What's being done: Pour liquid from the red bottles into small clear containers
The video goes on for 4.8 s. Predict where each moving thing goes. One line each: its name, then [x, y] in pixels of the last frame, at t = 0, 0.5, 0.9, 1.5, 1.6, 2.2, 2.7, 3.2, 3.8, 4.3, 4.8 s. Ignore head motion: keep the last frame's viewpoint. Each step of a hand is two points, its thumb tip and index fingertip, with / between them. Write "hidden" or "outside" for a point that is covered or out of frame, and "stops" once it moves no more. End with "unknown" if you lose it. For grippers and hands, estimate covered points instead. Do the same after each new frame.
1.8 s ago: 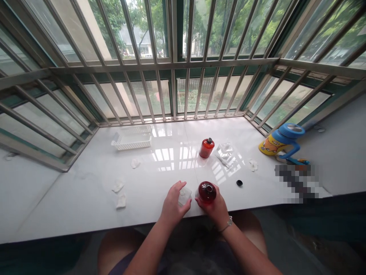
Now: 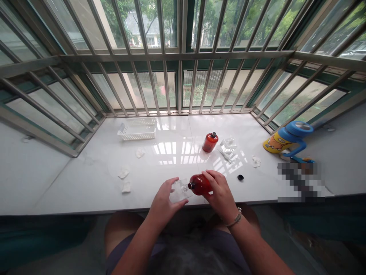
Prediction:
right hand: [204, 187]/[202, 171] [208, 183]/[201, 170] [208, 182]/[201, 170] [208, 181]/[200, 169] [208, 180]/[200, 170] [207, 180]/[198, 170] [207, 180]/[198, 171] [208, 180]/[198, 170] [209, 179]/[198, 170] stops

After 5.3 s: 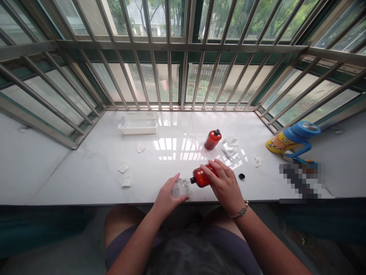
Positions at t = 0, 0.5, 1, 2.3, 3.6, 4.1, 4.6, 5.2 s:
right hand: [212, 175]/[202, 166] [212, 176]/[202, 166] [212, 175]/[202, 166] [213, 174]/[201, 165] [213, 172]/[201, 164] [213, 172]/[200, 164] [210, 173]/[196, 166] [207, 173]/[194, 167]

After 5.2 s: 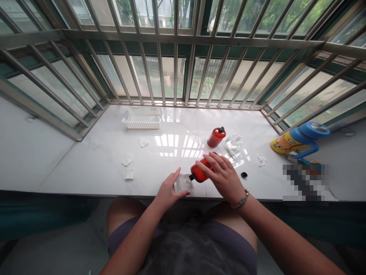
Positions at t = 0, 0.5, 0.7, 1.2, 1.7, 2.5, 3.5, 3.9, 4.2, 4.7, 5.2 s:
dark red bottle: [202, 170] [201, 171] [201, 171] [201, 170] [201, 169] [202, 167] [216, 170] [215, 169] stops
small clear square container: [184, 183] [183, 183] [184, 183] [184, 183] [184, 183] [185, 183] [165, 170] [161, 169] [155, 167] [158, 155] [161, 157]
black bottle cap: [244, 175] [244, 175] [244, 175] [244, 175] [244, 175] [244, 175] [244, 175] [244, 175] [246, 174] [237, 166] [225, 165]
left hand: [188, 192]/[182, 167] [188, 192]/[182, 167] [188, 193]/[181, 167] [188, 193]/[181, 167] [188, 193]/[180, 167] [188, 193]/[180, 167] [169, 176]/[162, 164] [165, 174]/[157, 162] [159, 170]/[149, 161] [164, 160]/[151, 148] [224, 181]/[219, 156]
right hand: [210, 170]/[198, 163] [210, 170]/[196, 163] [209, 170]/[197, 163] [208, 168]/[196, 162] [209, 168]/[196, 162] [210, 166]/[195, 161] [208, 175]/[218, 163] [237, 175]/[244, 165] [242, 175]/[243, 171] [235, 168]/[237, 163] [225, 169]/[222, 160]

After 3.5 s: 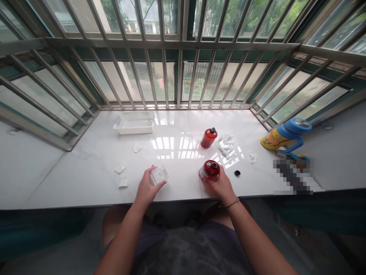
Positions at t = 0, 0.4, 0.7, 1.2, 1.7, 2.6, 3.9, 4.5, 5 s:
dark red bottle: [210, 171] [209, 170] [209, 170] [209, 170] [209, 167] [211, 171] [211, 172] [210, 173] [206, 153]
small clear square container: [159, 175] [156, 174] [149, 173] [151, 160] stops
black bottle cap: [237, 173] [237, 173] [239, 172] [229, 166] [216, 166] [214, 168] [213, 168] [212, 169] [210, 146]
left hand: [164, 180]/[156, 169] [159, 179]/[151, 168] [153, 176]/[143, 167] [158, 164]/[144, 153] [217, 182]/[211, 157] [217, 181]/[213, 161] [217, 181]/[213, 161] [215, 179]/[212, 162] [194, 168]/[185, 151]
right hand: [203, 177]/[212, 164] [230, 174]/[236, 164] [236, 173]/[236, 170] [227, 168]/[229, 163] [217, 169]/[214, 162] [212, 172]/[216, 167] [215, 177]/[224, 162] [214, 173]/[219, 168] [211, 149]/[214, 144]

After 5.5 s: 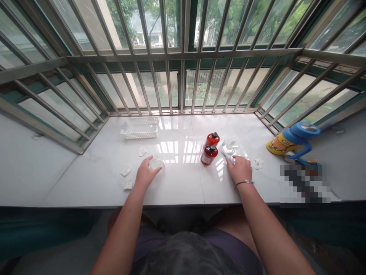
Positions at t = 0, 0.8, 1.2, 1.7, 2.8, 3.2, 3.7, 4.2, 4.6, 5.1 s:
small clear square container: [155, 164] [184, 177] [197, 181] [202, 187] [203, 188] [203, 188] [203, 186] [204, 186] [208, 180] [237, 166]
white pump head with tube: [229, 158] [237, 162] [216, 181] [208, 180] [207, 181] [207, 181] [207, 181] [207, 181] [215, 176] [241, 159]
left hand: [160, 167]/[153, 157] [186, 183]/[182, 168] [198, 189]/[196, 172] [205, 195]/[204, 178] [206, 195]/[205, 177] [205, 194]/[205, 177] [206, 194]/[205, 177] [206, 192]/[204, 177] [205, 192]/[200, 169] [145, 159]/[144, 155]
right hand: [229, 160]/[232, 158] [233, 163]/[238, 161] [221, 183]/[216, 178] [211, 180]/[205, 180] [206, 198]/[214, 174] [206, 193]/[214, 177] [207, 186]/[212, 177] [205, 185]/[210, 182] [215, 179]/[224, 181] [237, 161]/[251, 162]

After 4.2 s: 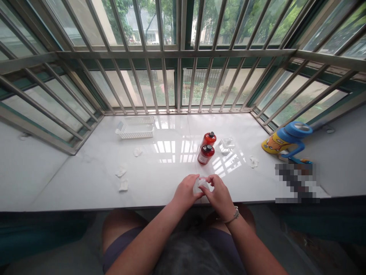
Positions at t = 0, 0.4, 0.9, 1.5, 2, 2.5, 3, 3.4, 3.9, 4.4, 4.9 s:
orange-red bottle: [209, 140] [209, 140] [209, 140] [209, 140] [209, 140] [209, 140] [209, 140] [209, 140] [209, 140] [206, 142] [177, 151]
small clear square container: [200, 186] [204, 181] [233, 165] [230, 163] stops
white pump head with tube: [204, 180] [211, 175] [237, 159] [235, 158] [235, 158] [235, 158] [235, 158] [236, 158] [238, 156] hidden hidden
crumpled white tissue: [138, 152] [138, 152] [139, 156] [158, 170] [174, 186] [155, 174] [138, 164] [127, 157] stops
left hand: [203, 192]/[201, 176] [202, 192]/[197, 169] [141, 159]/[140, 155] [156, 173]/[159, 171] [178, 205]/[181, 190] [190, 195]/[194, 186] [139, 160]/[140, 159] [159, 153]/[160, 151] [202, 159]/[206, 156] [195, 188]/[195, 192] [171, 174]/[166, 164]
right hand: [202, 184]/[206, 182] [211, 179]/[220, 180] [233, 160]/[246, 161] [233, 159]/[242, 161] [233, 159]/[242, 163] [234, 159]/[242, 164] [233, 159]/[241, 163] [233, 159]/[241, 164] [238, 159]/[244, 158] [208, 136]/[212, 135] [179, 147]/[179, 146]

